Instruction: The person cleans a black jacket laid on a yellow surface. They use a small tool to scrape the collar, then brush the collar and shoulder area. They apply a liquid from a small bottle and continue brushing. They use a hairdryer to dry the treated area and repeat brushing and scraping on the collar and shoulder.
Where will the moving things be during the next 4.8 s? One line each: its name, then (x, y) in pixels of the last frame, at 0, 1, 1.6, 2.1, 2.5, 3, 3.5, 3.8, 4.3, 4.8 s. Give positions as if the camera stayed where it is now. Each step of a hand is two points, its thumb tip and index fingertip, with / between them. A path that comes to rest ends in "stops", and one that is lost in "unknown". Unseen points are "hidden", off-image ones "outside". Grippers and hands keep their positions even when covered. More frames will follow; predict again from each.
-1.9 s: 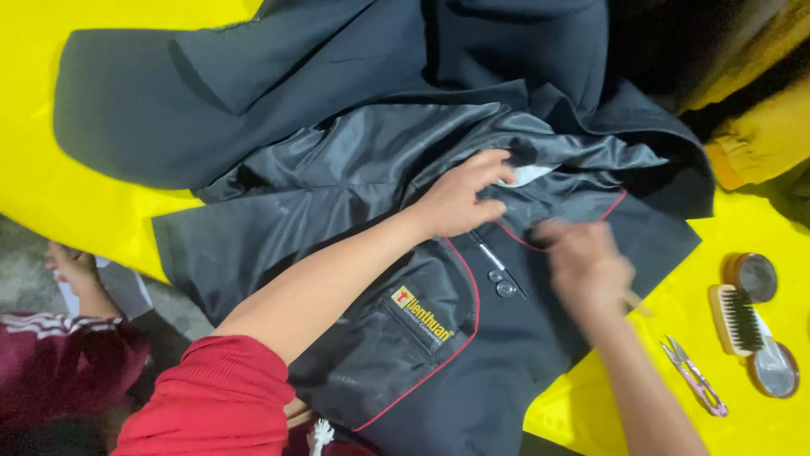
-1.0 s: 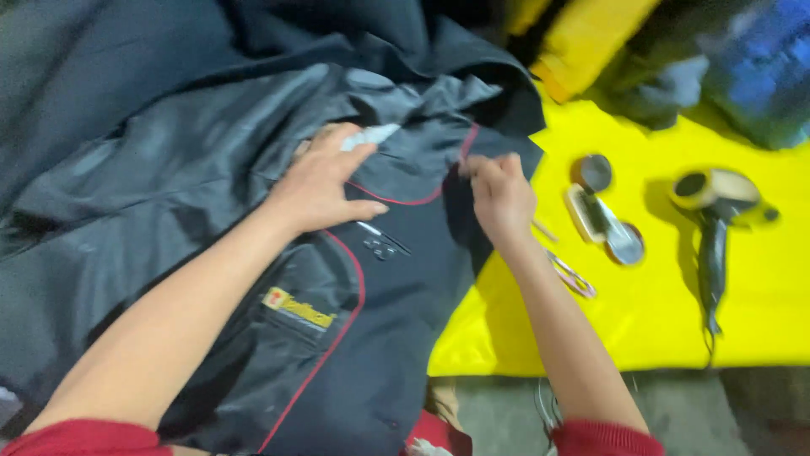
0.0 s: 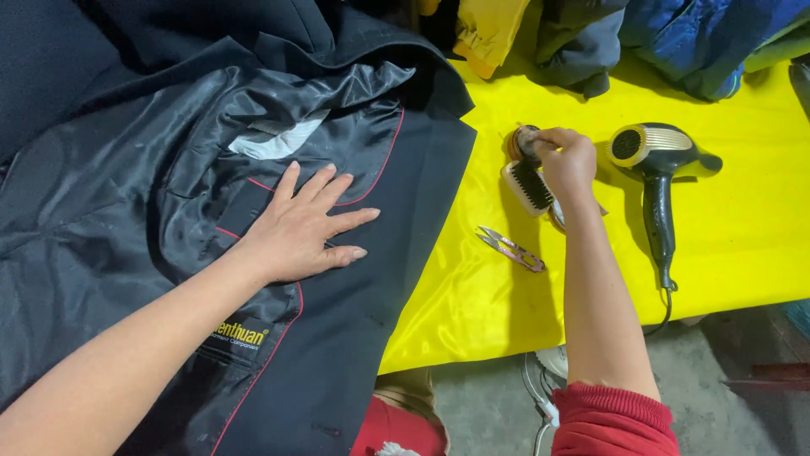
black suit jacket: (215, 190) (215, 190) (215, 190) (215, 190) (215, 190) (215, 190) (215, 190) (200, 199) (190, 206) (185, 202)
wooden stick applicator with fluffy tip: (557, 165) (467, 168) (481, 225) (574, 154) (560, 159) stops
small white spray bottle: (549, 192) (549, 192) (549, 192) (549, 192) (549, 192) (551, 190) (568, 173) (460, 166) (369, 109) (386, 121)
left hand: (365, 252)/(369, 212) (362, 279)/(346, 185) (362, 279)/(345, 183) (362, 281)/(344, 187) (362, 281)/(344, 188) (363, 280)/(358, 200) (345, 220)/(318, 137) (262, 141)/(272, 112) (218, 129)/(263, 108) (233, 135)/(256, 107)
right hand: (538, 144)/(536, 132) (425, 157)/(420, 154) (437, 224)/(433, 212) (544, 136)/(537, 120) (555, 153)/(559, 124) (548, 197)/(551, 174) (562, 180)/(571, 155) (462, 175)/(460, 120) (364, 130)/(355, 78) (389, 123)/(382, 87)

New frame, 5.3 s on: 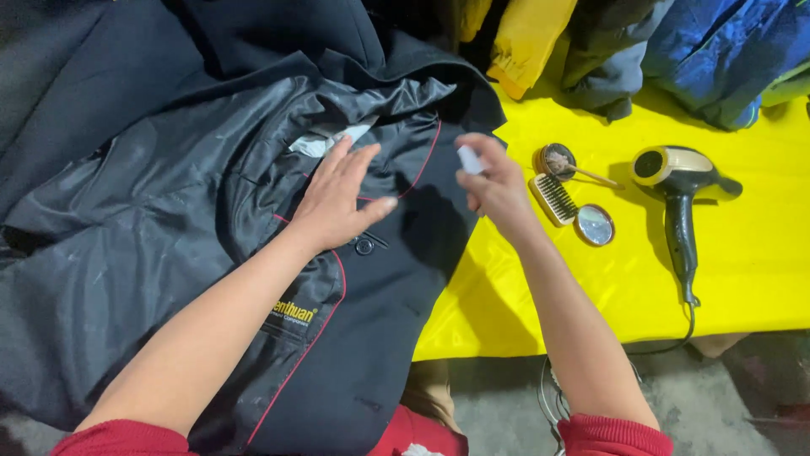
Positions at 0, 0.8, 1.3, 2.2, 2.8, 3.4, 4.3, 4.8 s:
small white spray bottle: (471, 166) (492, 181) (483, 182) (402, 130) (499, 199) (500, 205) (421, 164) (613, 181)
left hand: (391, 203)/(375, 148) (459, 274)/(450, 215) (419, 261)/(420, 209) (363, 257)/(337, 184) (442, 238)/(422, 177) (450, 286)/(451, 235) (363, 267)/(342, 190) (420, 242)/(400, 180)
right hand: (459, 178)/(454, 144) (482, 177)/(493, 154) (469, 178)/(476, 155) (389, 148)/(384, 113) (489, 195)/(498, 171) (495, 197)/(502, 173) (412, 167)/(405, 145) (596, 177)/(609, 168)

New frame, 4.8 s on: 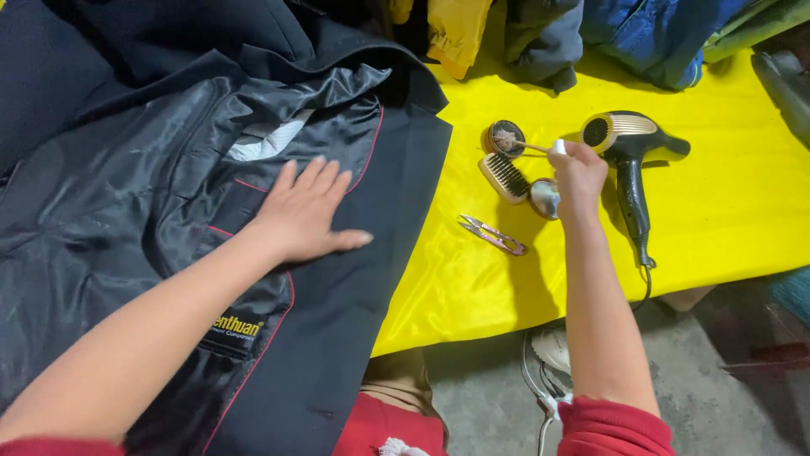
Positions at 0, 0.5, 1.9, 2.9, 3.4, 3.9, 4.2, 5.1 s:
black suit jacket: (209, 190) (209, 190) (204, 197) (209, 185) (213, 180) (217, 176) (213, 176) (209, 175)
small white spray bottle: (561, 153) (538, 167) stops
pink thread snips: (494, 236) (494, 236) (372, 185) (402, 141) (391, 180) (390, 179) (396, 170) (391, 167)
left hand: (370, 237)/(345, 176) (389, 325)/(395, 254) (336, 197)/(326, 202) (355, 184)/(345, 176) (347, 181)/(345, 190) (353, 187)/(351, 189) (354, 187)/(350, 187) (360, 168)/(355, 171)
right hand: (545, 151)/(556, 140) (513, 197)/(532, 182) (370, 188)/(365, 175) (396, 138)/(387, 134) (383, 187)/(383, 167) (381, 181)/(379, 164) (386, 149)/(375, 150) (382, 172)/(386, 155)

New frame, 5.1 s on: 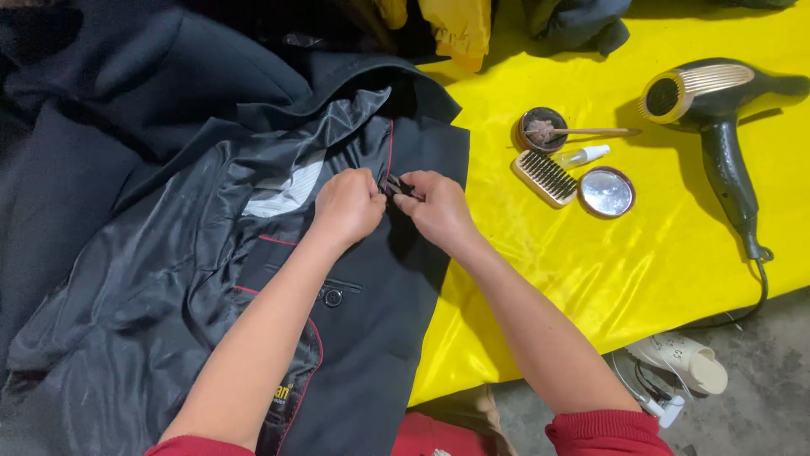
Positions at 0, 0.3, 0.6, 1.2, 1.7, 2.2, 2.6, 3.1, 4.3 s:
pink thread snips: (405, 189) (405, 189) (405, 187) (430, 184) (417, 169) (421, 149) (417, 168) (434, 162) (422, 156)
left hand: (375, 195)/(371, 197) (377, 196)/(377, 199) (372, 194)/(375, 194) (376, 197)/(377, 197) (377, 201)/(379, 203) (377, 201)/(376, 202) (375, 200)/(374, 201) (388, 170)/(368, 188) (364, 158)/(373, 169)
right hand: (396, 196)/(400, 175) (395, 196)/(396, 178) (397, 188)/(394, 175) (414, 144)/(408, 131) (397, 173)/(393, 168) (413, 159)/(417, 164) (397, 189)/(399, 174) (420, 181)/(412, 175) (416, 149)/(408, 148)

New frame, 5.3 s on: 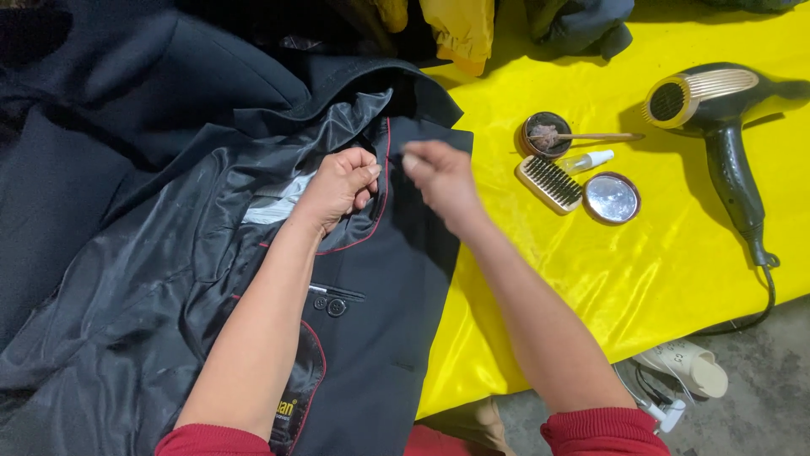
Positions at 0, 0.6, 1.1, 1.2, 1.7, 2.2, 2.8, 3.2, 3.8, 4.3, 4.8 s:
black suit jacket: (232, 238) (232, 238) (217, 252) (222, 252) (218, 254) (211, 258) (203, 266) (192, 273) (199, 273) (228, 269) (228, 269)
pink thread snips: (424, 167) (439, 138) (375, 198) (404, 170) (344, 186) (334, 215) (356, 172) (269, 243) (331, 206) (497, 238) (526, 280)
left hand: (378, 168)/(380, 171) (365, 161)/(369, 166) (315, 195)/(302, 183) (304, 193)/(301, 192) (294, 190)/(299, 187) (280, 173)/(287, 182) (250, 160)/(274, 168) (193, 149)/(252, 146) (202, 149)/(278, 150) (367, 268)/(359, 213) (409, 375)/(407, 311)
right hand: (406, 158)/(403, 145) (428, 137)/(430, 130) (370, 186)/(363, 174) (394, 165)/(390, 159) (340, 188)/(338, 170) (320, 185)/(318, 181) (353, 160)/(353, 149) (281, 246)/(273, 224) (316, 178)/(315, 175) (479, 231)/(481, 212) (558, 193)/(571, 169)

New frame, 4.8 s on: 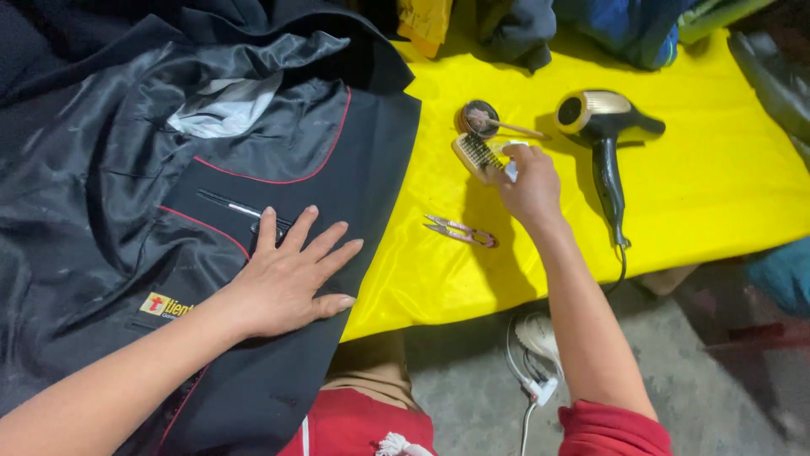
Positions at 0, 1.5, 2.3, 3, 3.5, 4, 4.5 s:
wooden brush with black bristles: (480, 157) (430, 159) (347, 106) (250, 149) (351, 84) (354, 179) (396, 124)
left hand: (350, 302)/(352, 249) (328, 309)/(335, 246) (337, 314)/(346, 241) (339, 316)/(344, 241) (338, 311)/(345, 237) (339, 311)/(345, 240) (252, 385)/(271, 333)
right hand: (490, 171)/(503, 153) (426, 183)/(417, 151) (348, 126)/(339, 99) (252, 130)/(272, 144) (338, 106)/(335, 107) (369, 192)/(356, 173) (388, 139)/(385, 120)

